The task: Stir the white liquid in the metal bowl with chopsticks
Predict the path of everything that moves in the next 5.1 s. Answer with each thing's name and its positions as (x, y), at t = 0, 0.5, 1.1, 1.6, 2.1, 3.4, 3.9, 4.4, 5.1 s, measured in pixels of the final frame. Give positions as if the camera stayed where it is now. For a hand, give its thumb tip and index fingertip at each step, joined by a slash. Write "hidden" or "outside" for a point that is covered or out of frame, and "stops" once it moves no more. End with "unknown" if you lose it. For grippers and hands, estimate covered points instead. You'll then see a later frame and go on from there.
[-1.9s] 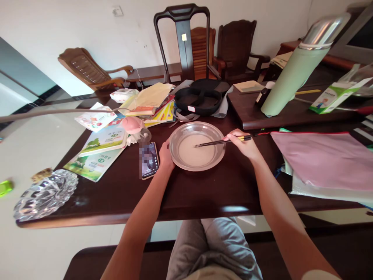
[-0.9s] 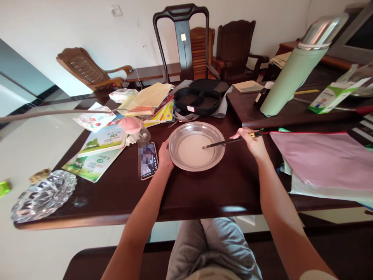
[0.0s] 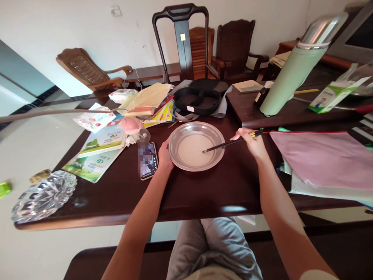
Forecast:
pair of black chopsticks with gold bands: (233, 142) (230, 143) (222, 143) (228, 140) (234, 141) (233, 140) (233, 142) (226, 144) (234, 140)
right hand: (237, 129)/(232, 140) (233, 132)/(229, 142) (228, 135)/(225, 141) (232, 132)/(229, 140) (235, 129)/(232, 140) (235, 129)/(231, 139) (235, 130)/(232, 140) (231, 133)/(227, 141) (236, 129)/(232, 140)

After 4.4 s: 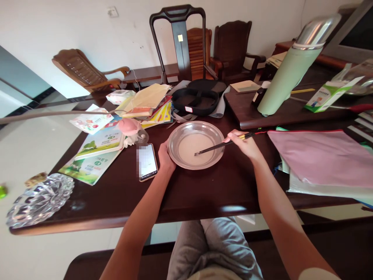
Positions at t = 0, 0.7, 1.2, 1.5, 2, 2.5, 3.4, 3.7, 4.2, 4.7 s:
pair of black chopsticks with gold bands: (224, 144) (232, 141) (231, 143) (231, 139) (231, 143) (226, 145) (223, 145) (230, 143) (221, 144) (219, 144)

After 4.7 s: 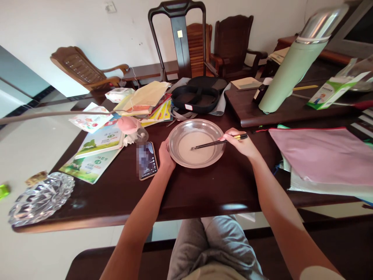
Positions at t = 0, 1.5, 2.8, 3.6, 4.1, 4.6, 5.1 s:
pair of black chopsticks with gold bands: (219, 142) (219, 141) (225, 143) (232, 139) (233, 140) (231, 140) (227, 142)
right hand: (225, 134)/(222, 140) (225, 134)/(222, 139) (228, 133)/(225, 141) (235, 127)/(231, 138) (235, 127)/(231, 138) (233, 128)/(229, 139) (230, 130)/(227, 140)

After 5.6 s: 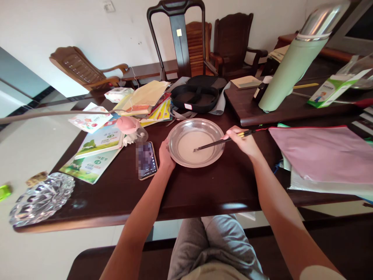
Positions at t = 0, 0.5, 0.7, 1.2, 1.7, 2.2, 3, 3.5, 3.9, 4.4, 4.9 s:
pair of black chopsticks with gold bands: (223, 141) (220, 142) (226, 136) (229, 136) (231, 136) (234, 137) (223, 137) (225, 135) (217, 139) stops
right hand: (227, 131)/(223, 140) (225, 133)/(222, 141) (230, 128)/(226, 136) (233, 127)/(228, 136) (234, 126)/(229, 136) (236, 125)/(231, 137) (228, 130)/(224, 137) (228, 129)/(225, 135) (222, 134)/(219, 138) stops

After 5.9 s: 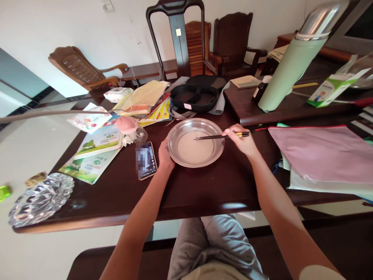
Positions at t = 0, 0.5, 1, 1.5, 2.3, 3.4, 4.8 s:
pair of black chopsticks with gold bands: (223, 136) (228, 136) (230, 137) (231, 137) (222, 136) (231, 139) (231, 137)
right hand: (225, 130)/(222, 137) (230, 127)/(226, 136) (232, 127)/(227, 137) (233, 126)/(228, 137) (225, 130)/(222, 136) (233, 126)/(229, 137) (232, 126)/(228, 137)

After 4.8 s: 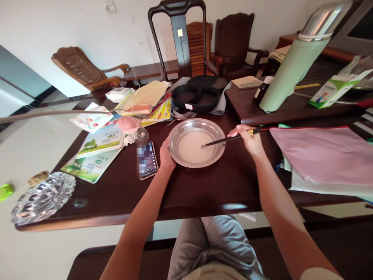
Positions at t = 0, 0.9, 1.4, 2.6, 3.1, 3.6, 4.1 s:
pair of black chopsticks with gold bands: (232, 138) (228, 138) (231, 137) (219, 140) stops
right hand: (233, 127)/(229, 138) (229, 128)/(227, 138) (234, 126)/(230, 137) (223, 133)/(221, 140) stops

